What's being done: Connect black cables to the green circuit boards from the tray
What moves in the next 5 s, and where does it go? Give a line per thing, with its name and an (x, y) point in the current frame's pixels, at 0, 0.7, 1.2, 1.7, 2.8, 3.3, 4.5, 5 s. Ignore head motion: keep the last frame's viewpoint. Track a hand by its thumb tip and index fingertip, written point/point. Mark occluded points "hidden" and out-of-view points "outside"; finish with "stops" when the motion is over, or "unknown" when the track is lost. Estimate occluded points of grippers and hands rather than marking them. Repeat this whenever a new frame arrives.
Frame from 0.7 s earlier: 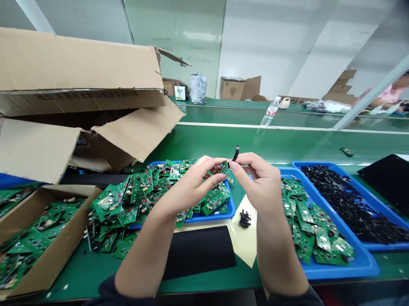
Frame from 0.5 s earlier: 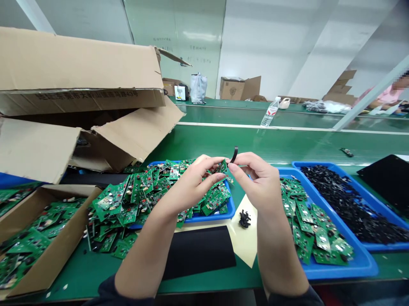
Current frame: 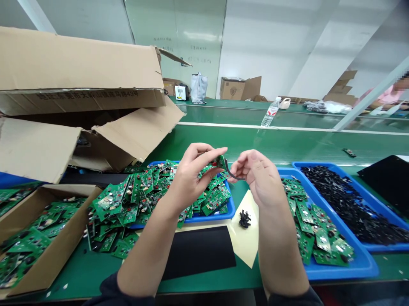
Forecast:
green circuit board: (219, 162) (223, 166) (225, 171) (222, 180) (221, 183) (227, 170) stops
black foam strip: (230, 173) (232, 180) (228, 166) (228, 161) (229, 167) (235, 164) hidden hidden
left hand: (220, 168)/(229, 151) (224, 175)/(232, 153) (229, 180)/(239, 165) (223, 177)/(237, 159) (224, 180)/(229, 183) (229, 182)/(231, 165) (227, 178)/(236, 163) (228, 178)/(238, 165)
right hand: (246, 153)/(237, 167) (229, 174)/(231, 187) (229, 170)/(233, 180) (232, 166)/(235, 162) (241, 166)/(231, 165) (240, 169)/(237, 160) (234, 171)/(230, 163) (234, 174)/(229, 164)

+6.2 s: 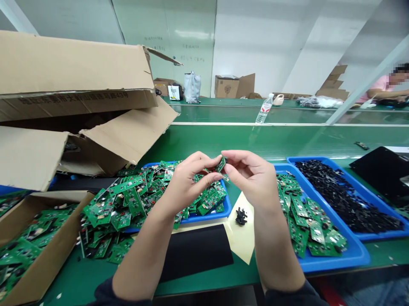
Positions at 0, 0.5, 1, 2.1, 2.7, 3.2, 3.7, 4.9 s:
green circuit board: (220, 165) (214, 182) (245, 170) hidden hidden hidden hidden hidden
black foam sheet on yellow backing: (192, 251) (192, 251) (192, 251) (200, 253) (203, 266) (203, 272) (203, 269) (206, 260)
left hand: (222, 175)/(228, 162) (222, 166)/(225, 176) (230, 176)/(237, 175) (220, 240)/(223, 224) (220, 236)/(225, 227) (224, 234)/(228, 230) (222, 234)/(225, 235) (147, 264)/(144, 268)
right hand: (226, 168)/(220, 156) (222, 164)/(218, 162) (246, 157)/(239, 164) (229, 233)/(227, 225) (229, 233)/(227, 233) (229, 232)/(229, 235) (226, 233)/(225, 234) (243, 226)/(242, 214)

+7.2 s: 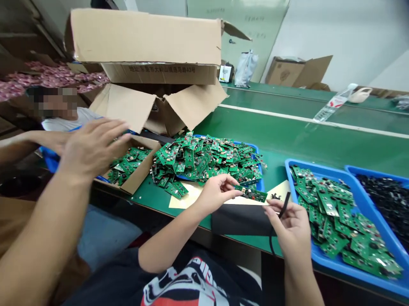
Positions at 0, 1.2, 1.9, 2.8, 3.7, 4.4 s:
green circuit board: (251, 194) (255, 198) (248, 204) (249, 208) (249, 204) (261, 201)
long black foam strip: (279, 218) (272, 214) (267, 220) (269, 216) (266, 207) (282, 211)
left hand: (243, 195)/(238, 190) (244, 195)/(237, 193) (237, 199)/(232, 202) (237, 198)/(229, 207) (241, 198)/(233, 206) (248, 194)/(242, 188)
right hand: (266, 208)/(282, 208) (263, 203)/(279, 203) (256, 208)/(270, 210) (255, 208)/(268, 210) (252, 204)/(265, 206) (268, 204)/(280, 207)

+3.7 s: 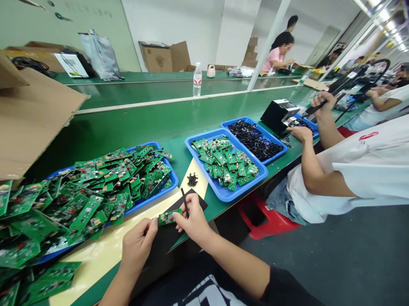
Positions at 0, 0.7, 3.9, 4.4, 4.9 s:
green circuit board: (169, 218) (175, 206) hidden hidden (161, 239)
long black foam strip: (185, 205) (195, 200) (168, 205) (173, 205) (173, 202)
left hand: (157, 221)/(154, 236) (159, 212)/(155, 208) unknown
right hand: (172, 215)/(185, 205) (181, 205)/(193, 196) (168, 226)/(170, 212) (168, 229)/(172, 208) (169, 216)/(172, 205)

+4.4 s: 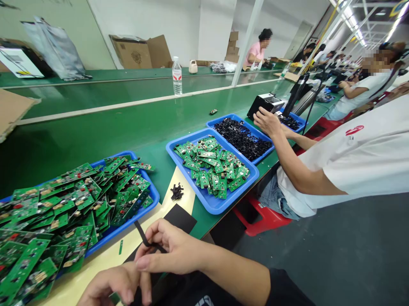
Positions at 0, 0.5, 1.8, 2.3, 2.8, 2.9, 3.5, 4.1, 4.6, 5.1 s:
green circuit board: hidden (130, 296) outside (2, 200) outside outside outside (18, 215) (18, 215) (9, 221)
long black foam strip: (146, 241) (146, 237) (58, 175) (72, 162) (35, 177) (41, 172) (43, 205) (57, 210) (61, 210) (57, 229)
right hand: (132, 291)/(148, 242) (134, 270)/(148, 237) (33, 179)/(67, 147) (53, 169)/(76, 138) (20, 199)/(19, 168) (33, 186)/(27, 169) (42, 210)/(45, 216) (50, 204)/(59, 212) (54, 201)/(64, 208) (68, 183)/(76, 191)

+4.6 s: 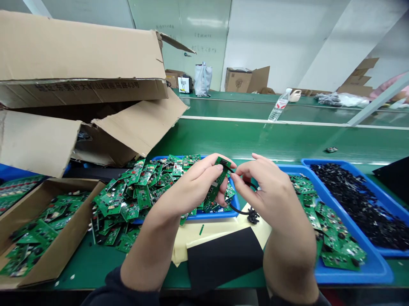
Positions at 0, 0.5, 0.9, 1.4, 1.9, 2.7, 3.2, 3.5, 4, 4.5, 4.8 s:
green circuit board: (219, 175) (221, 177) (229, 176) (224, 167) (235, 167) (224, 157) (225, 159) (227, 160) (232, 169) (234, 165) (232, 179)
long black foam strip: (235, 184) (235, 195) (246, 185) (249, 156) (248, 151) (232, 190) (246, 190) (254, 202) (259, 204) (238, 170) (251, 162)
left hand: (227, 167)/(236, 173) (232, 163)/(224, 182) (237, 166)/(228, 183) (228, 160)/(238, 170) (236, 177)/(250, 161) (230, 168)/(237, 143) (231, 166)/(230, 154) (235, 173)/(234, 153) (238, 184)/(239, 162) (240, 179)/(243, 163) (234, 174)/(242, 166)
right hand: (236, 177)/(234, 183) (245, 169)/(243, 176) (249, 165)/(243, 167) (273, 160)/(274, 146) (248, 167)/(242, 172) (285, 183)/(264, 181) (240, 171)/(239, 171) (241, 171)/(242, 180) (239, 173)/(242, 181) (242, 169)/(240, 154) (249, 164)/(241, 163)

